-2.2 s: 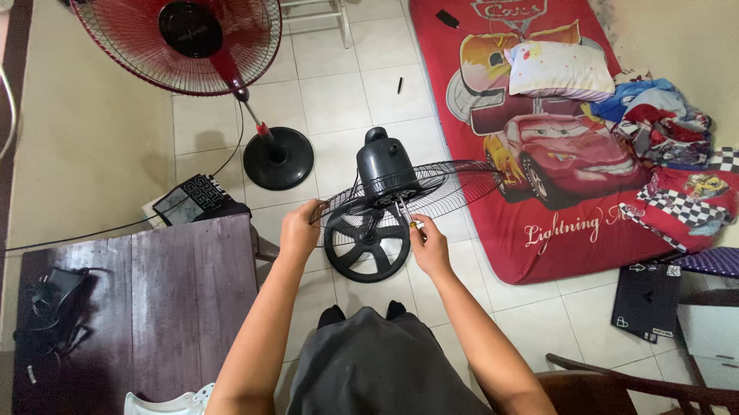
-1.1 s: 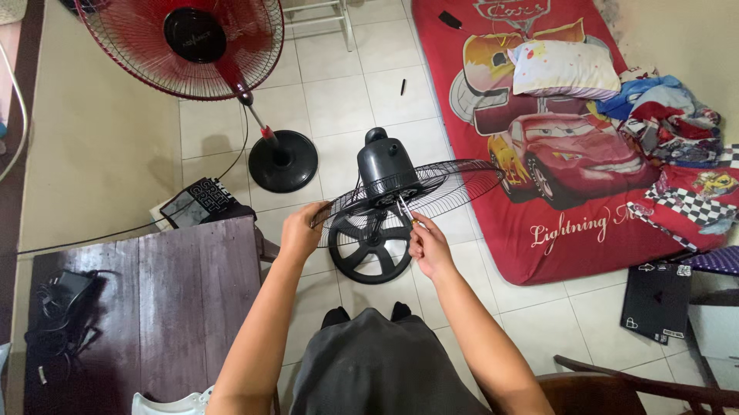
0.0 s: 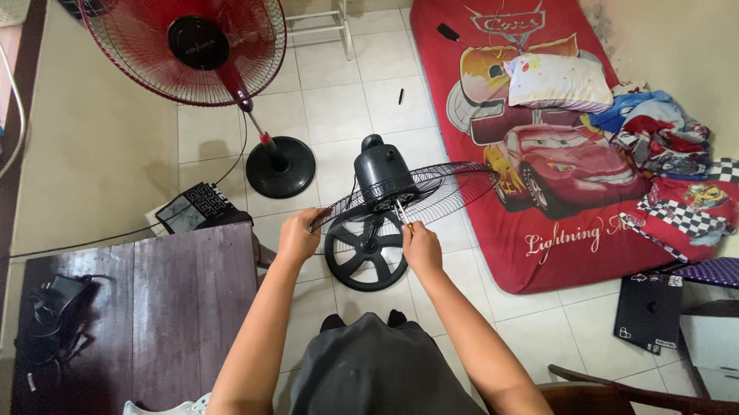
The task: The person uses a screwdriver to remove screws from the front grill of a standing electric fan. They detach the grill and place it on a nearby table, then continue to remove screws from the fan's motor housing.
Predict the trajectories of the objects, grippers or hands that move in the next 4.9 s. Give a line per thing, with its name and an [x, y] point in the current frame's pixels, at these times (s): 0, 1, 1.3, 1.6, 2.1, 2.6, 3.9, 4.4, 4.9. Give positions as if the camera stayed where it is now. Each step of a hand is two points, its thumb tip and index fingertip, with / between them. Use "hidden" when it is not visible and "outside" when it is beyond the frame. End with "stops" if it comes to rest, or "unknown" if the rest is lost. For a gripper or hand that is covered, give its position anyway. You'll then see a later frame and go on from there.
left hand: [316, 223]/[327, 209] [331, 224]/[323, 205] [332, 224]/[316, 199] [358, 246]/[350, 228] [381, 205]/[393, 203] [384, 198]/[391, 202] stops
right hand: [405, 227]/[412, 236] [406, 227]/[409, 232] [407, 224]/[407, 234] [405, 231]/[396, 236] [398, 225]/[398, 229] [404, 229]/[393, 234] [405, 228]/[389, 236] [398, 228]/[395, 233] [401, 230]/[397, 234]

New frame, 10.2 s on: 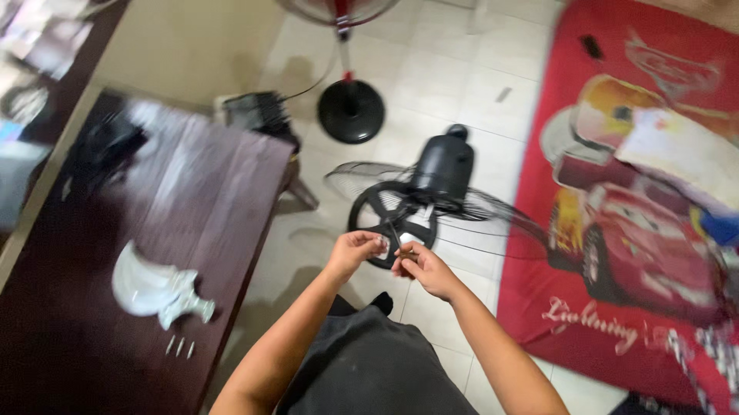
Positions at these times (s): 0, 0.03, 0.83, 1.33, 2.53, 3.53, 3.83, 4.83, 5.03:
yellow-handled screwdriver: [401, 246] [397, 249] [272, 323] [236, 340] [228, 316] [221, 323] [234, 310] [400, 249] [427, 254]
small silver screw: [382, 246] [378, 249] [259, 339] [226, 353] hidden hidden hidden [209, 336] [209, 336]
left hand: [377, 241]/[381, 239] [374, 247]/[377, 244] [274, 329]/[276, 326] [245, 344]/[250, 340] [233, 345]/[231, 336] [234, 346]/[225, 331] [236, 341]/[226, 332] [360, 261]/[365, 255] [370, 246]/[376, 241]
right hand: [402, 261]/[397, 255] [396, 262]/[391, 255] [269, 333]/[267, 328] [236, 348]/[230, 345] [230, 318]/[225, 315] [225, 326]/[218, 321] [234, 316]/[231, 306] [397, 263]/[395, 255] [418, 265]/[423, 257]

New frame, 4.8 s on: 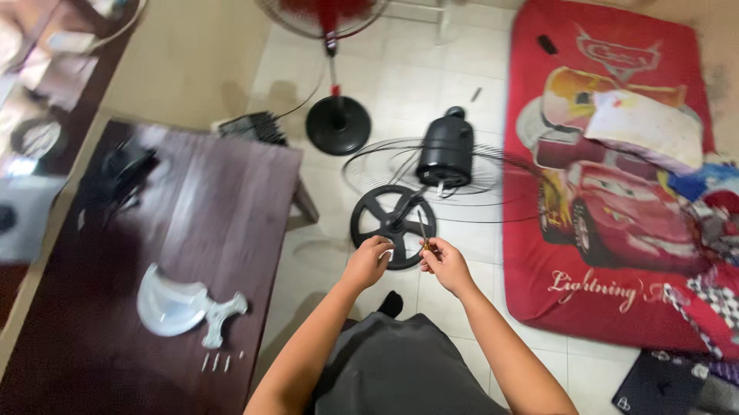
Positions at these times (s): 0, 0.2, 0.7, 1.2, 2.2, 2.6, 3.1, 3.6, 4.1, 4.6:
yellow-handled screwdriver: [425, 239] [453, 239] [446, 226] [423, 202] [423, 200] stops
left hand: [389, 255]/[393, 249] [396, 239]/[402, 233] [366, 175]/[346, 155] [364, 158]/[370, 148] [362, 158]/[370, 148] [360, 157]/[369, 148] [357, 160]/[369, 150] stops
right hand: [425, 252]/[421, 245] [447, 251]/[449, 243] [439, 235]/[446, 222] [415, 207]/[424, 191] [416, 204]/[424, 190] [413, 205]/[421, 191] [423, 198]/[417, 207] [419, 196]/[414, 210] [423, 199]/[416, 207] [416, 202]/[412, 209]

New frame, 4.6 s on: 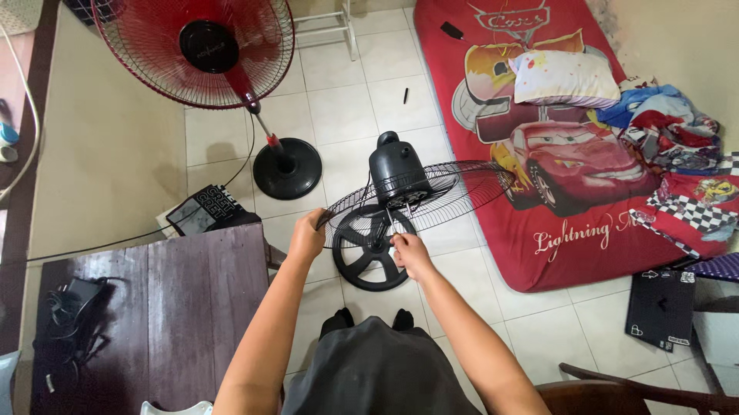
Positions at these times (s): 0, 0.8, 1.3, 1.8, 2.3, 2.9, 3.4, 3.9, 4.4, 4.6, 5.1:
left hand: [321, 225]/[327, 212] [318, 225]/[324, 214] [318, 225]/[324, 214] [324, 223]/[325, 212] [326, 220]/[320, 204] [336, 242]/[329, 227] [364, 218]/[374, 223] [374, 207]/[386, 207] stops

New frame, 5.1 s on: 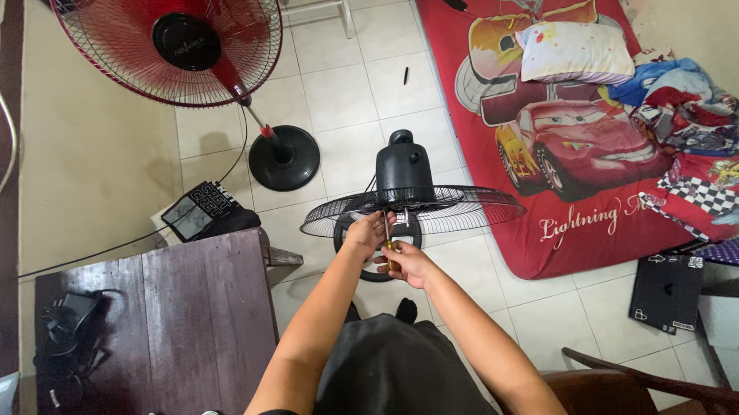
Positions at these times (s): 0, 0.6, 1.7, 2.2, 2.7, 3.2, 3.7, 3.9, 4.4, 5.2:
yellow-handled screwdriver: [389, 244] [385, 250] [387, 250] [387, 250] [389, 252] [396, 262] [366, 300] [343, 339] outside outside
small silver screw: hidden hidden hidden hidden hidden [376, 234] [354, 303] [336, 341] outside outside
left hand: [377, 213]/[385, 213] [381, 214]/[385, 215] [376, 216]/[382, 216] [378, 217]/[383, 216] [378, 218]/[381, 218] [367, 228]/[369, 231] [357, 305]/[361, 298] [338, 342]/[341, 336] outside outside
right hand: [386, 248]/[385, 250] [386, 251]/[381, 253] [385, 247]/[385, 254] [384, 252]/[384, 255] [384, 257]/[385, 259] [394, 273]/[398, 271] [360, 310]/[357, 302] [339, 351]/[337, 345] outside outside

